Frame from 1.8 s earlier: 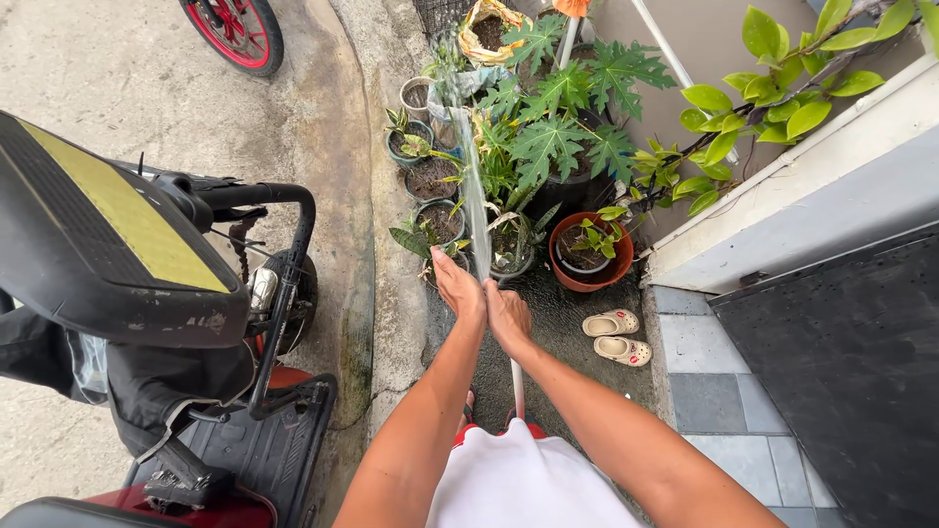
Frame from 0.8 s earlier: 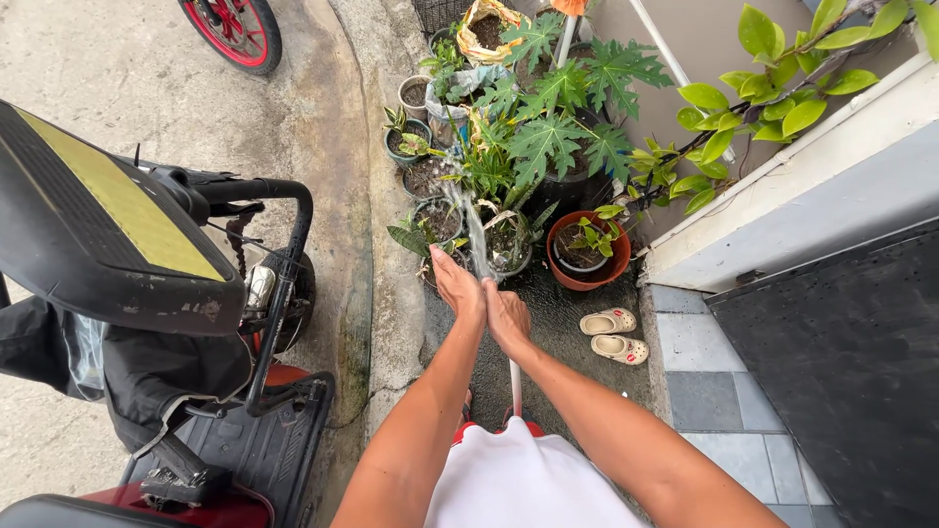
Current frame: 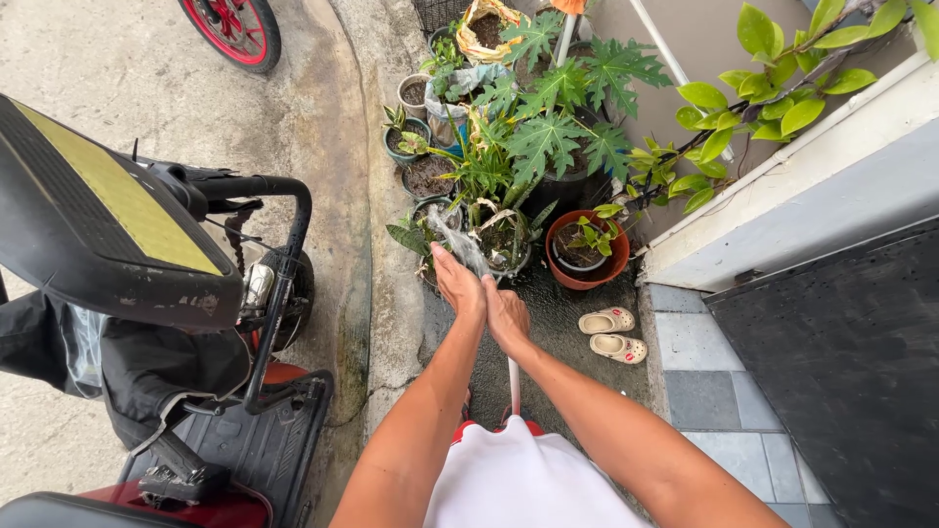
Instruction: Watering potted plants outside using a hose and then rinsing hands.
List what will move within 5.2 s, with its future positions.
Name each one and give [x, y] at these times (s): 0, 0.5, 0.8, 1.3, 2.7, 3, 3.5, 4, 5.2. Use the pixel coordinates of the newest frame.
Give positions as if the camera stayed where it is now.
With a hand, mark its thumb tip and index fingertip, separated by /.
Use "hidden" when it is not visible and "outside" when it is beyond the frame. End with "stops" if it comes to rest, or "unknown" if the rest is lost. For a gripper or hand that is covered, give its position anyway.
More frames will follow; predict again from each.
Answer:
white garden hose: [515, 384] [515, 385] [513, 385] [515, 386] [515, 387] [517, 386] [529, 387] [541, 387] [555, 418]
left hand: [437, 247]/[432, 242] [440, 247]/[435, 241] [440, 248]/[435, 242] [439, 250]/[434, 242] [428, 246]/[423, 237] [430, 245]/[424, 236] [460, 237]/[455, 230] [483, 238]/[478, 228] [510, 270]/[507, 259]
right hand: [488, 275]/[492, 315] [490, 276]/[493, 313] [491, 277]/[491, 314] [487, 279]/[491, 317] [479, 279]/[482, 309] [479, 280]/[483, 311] [506, 276]/[506, 310] [526, 278]/[526, 314] [550, 312]/[548, 347]

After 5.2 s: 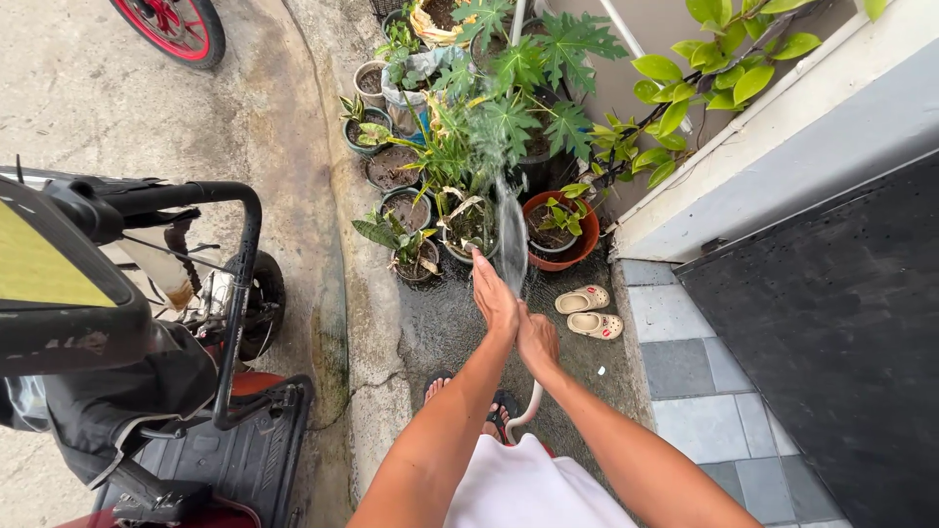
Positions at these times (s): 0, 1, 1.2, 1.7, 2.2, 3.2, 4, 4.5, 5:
white garden hose: [534, 402] [537, 423] [539, 426] [535, 419] [528, 412] [529, 404] stops
left hand: [478, 258]/[475, 248] [483, 281]/[479, 271] [483, 286]/[477, 276] [495, 277]/[488, 263] [493, 269]/[486, 255] [491, 263]/[486, 250] [490, 260]/[483, 247] [481, 258]/[476, 245] [474, 256]/[470, 243]
right hand: [523, 297]/[523, 332] [528, 323]/[525, 355] [526, 327]/[524, 359] [532, 320]/[530, 354] [533, 310]/[526, 345] [552, 304]/[532, 335] [529, 300]/[524, 336] [520, 296]/[520, 331] [514, 293]/[516, 328]

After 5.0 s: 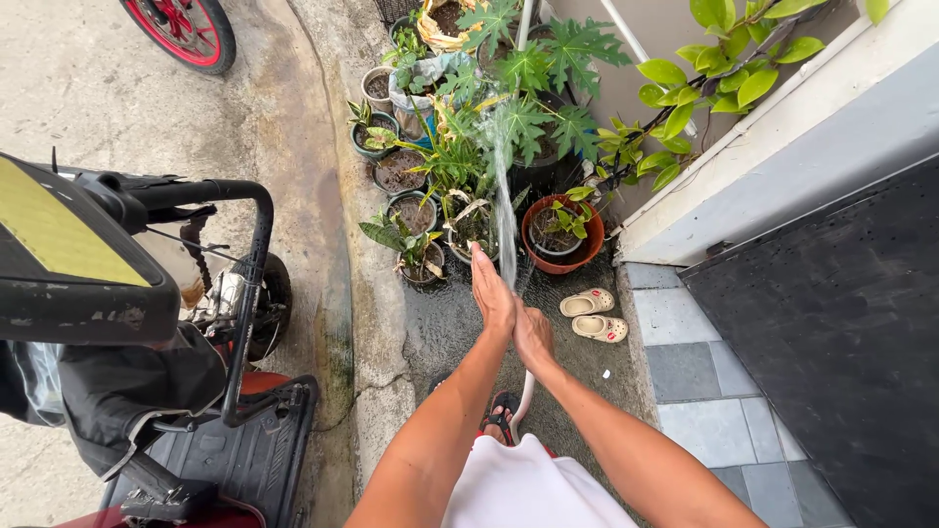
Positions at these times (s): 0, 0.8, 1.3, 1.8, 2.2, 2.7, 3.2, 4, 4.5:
white garden hose: [527, 396] [524, 382] [523, 366] [525, 354] [522, 344] [516, 325] [521, 313] [525, 300] [527, 302]
left hand: [478, 253]/[474, 241] [472, 237]/[468, 225] [467, 220]/[465, 210] [466, 208]/[463, 200] [458, 191]/[454, 184] [449, 167]/[447, 158] [451, 155]/[448, 148] [454, 146]/[453, 139] [450, 148]/[451, 140]
right hand: [518, 292]/[519, 327] [511, 275]/[514, 311] [509, 259]/[512, 296] [507, 249]/[511, 285] [503, 232]/[508, 268] [499, 204]/[504, 245] [496, 192]/[502, 229] [505, 181]/[507, 226] [502, 182]/[504, 226]

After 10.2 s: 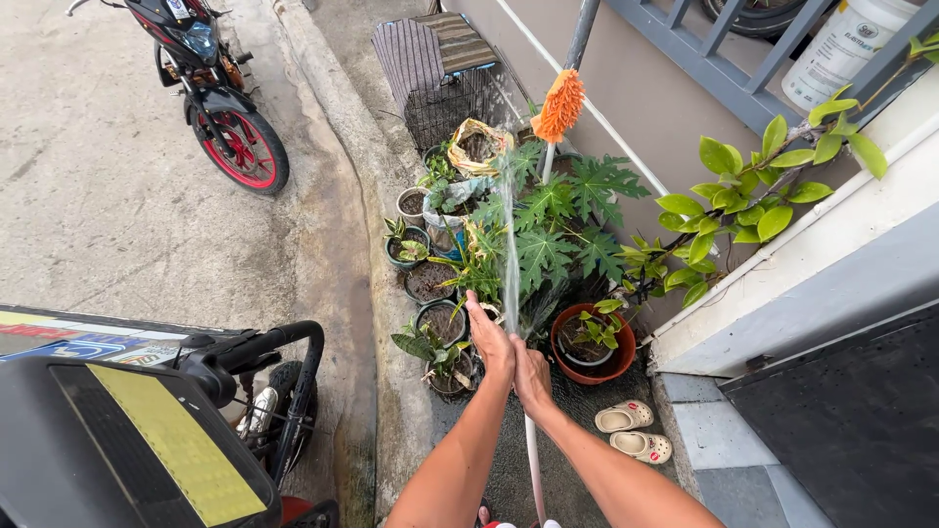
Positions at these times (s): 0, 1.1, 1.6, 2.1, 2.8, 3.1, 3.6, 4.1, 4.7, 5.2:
white garden hose: [534, 458] [529, 458] [526, 460] [512, 472] [531, 471] [542, 468] [549, 471] [552, 470] [574, 474] [581, 488]
left hand: [469, 303]/[469, 290] [458, 304]/[460, 291] [453, 308]/[454, 295] [431, 320]/[433, 306] [458, 316]/[460, 304] [479, 311]/[481, 299] [495, 314]/[496, 303] [503, 313]/[502, 302] [540, 314]/[538, 303] [550, 326]/[549, 317]
right hand: [517, 333]/[515, 374] [508, 334]/[510, 373] [503, 336]/[503, 375] [483, 347]/[487, 387] [510, 346]/[508, 384] [529, 345]/[526, 384] [542, 350]/[537, 385] [548, 350]/[540, 381] [585, 358]/[570, 386] [593, 373]/[580, 402]

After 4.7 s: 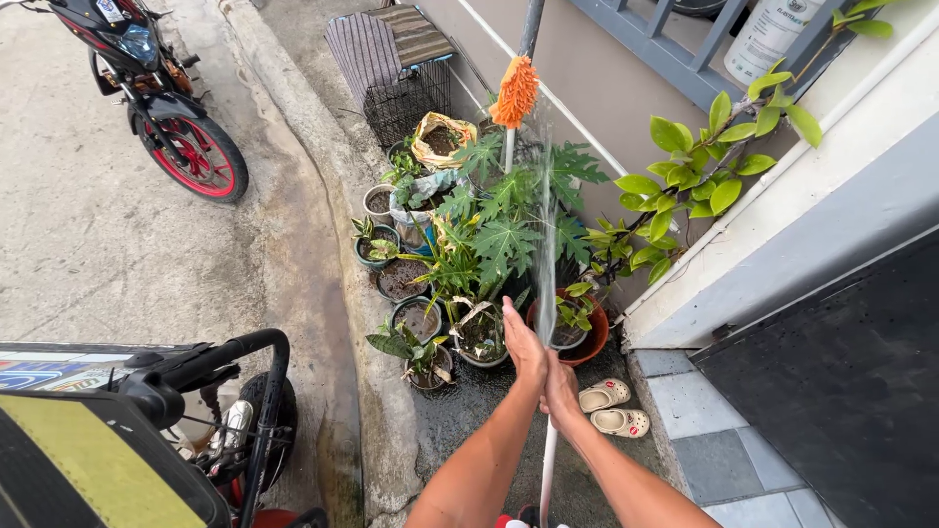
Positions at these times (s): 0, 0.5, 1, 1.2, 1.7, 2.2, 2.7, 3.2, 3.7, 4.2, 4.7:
white garden hose: [549, 462] [557, 475] [525, 477] [510, 481] [506, 490] [536, 481] [516, 488] [506, 515] [519, 514] [540, 506] [541, 505]
left hand: [505, 306]/[504, 296] [516, 318]/[516, 309] [457, 322]/[457, 312] [431, 332]/[431, 319] [426, 339]/[426, 327] [483, 324]/[481, 309] [444, 337]/[444, 321] [419, 367]/[418, 350] [443, 367]/[443, 348] [475, 354]/[475, 336] [477, 353]/[476, 335]
right hand: [553, 347]/[540, 375] [562, 361]/[552, 390] [508, 358]/[507, 392] [484, 363]/[489, 398] [483, 369]/[485, 406] [535, 359]/[526, 394] [502, 368]/[503, 403] [479, 391]/[485, 430] [500, 394]/[504, 430] [527, 383]/[531, 424] [529, 384]/[531, 425]

